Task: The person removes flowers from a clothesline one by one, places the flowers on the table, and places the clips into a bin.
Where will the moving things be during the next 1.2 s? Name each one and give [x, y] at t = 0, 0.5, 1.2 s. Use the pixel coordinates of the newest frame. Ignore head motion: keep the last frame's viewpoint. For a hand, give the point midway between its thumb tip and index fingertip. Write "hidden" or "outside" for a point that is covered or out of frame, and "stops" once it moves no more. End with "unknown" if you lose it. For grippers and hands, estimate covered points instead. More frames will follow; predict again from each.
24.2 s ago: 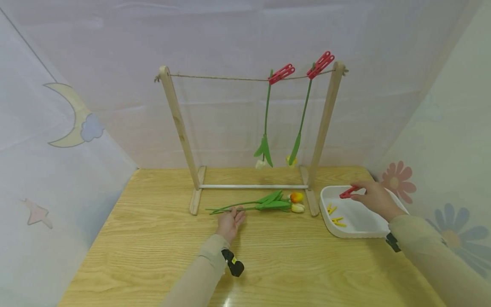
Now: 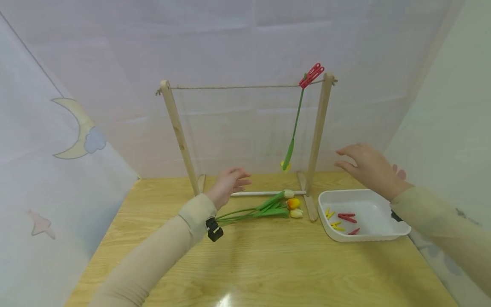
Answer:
left hand: [250, 170] [254, 155] unknown
right hand: [343, 160] [333, 146] unknown

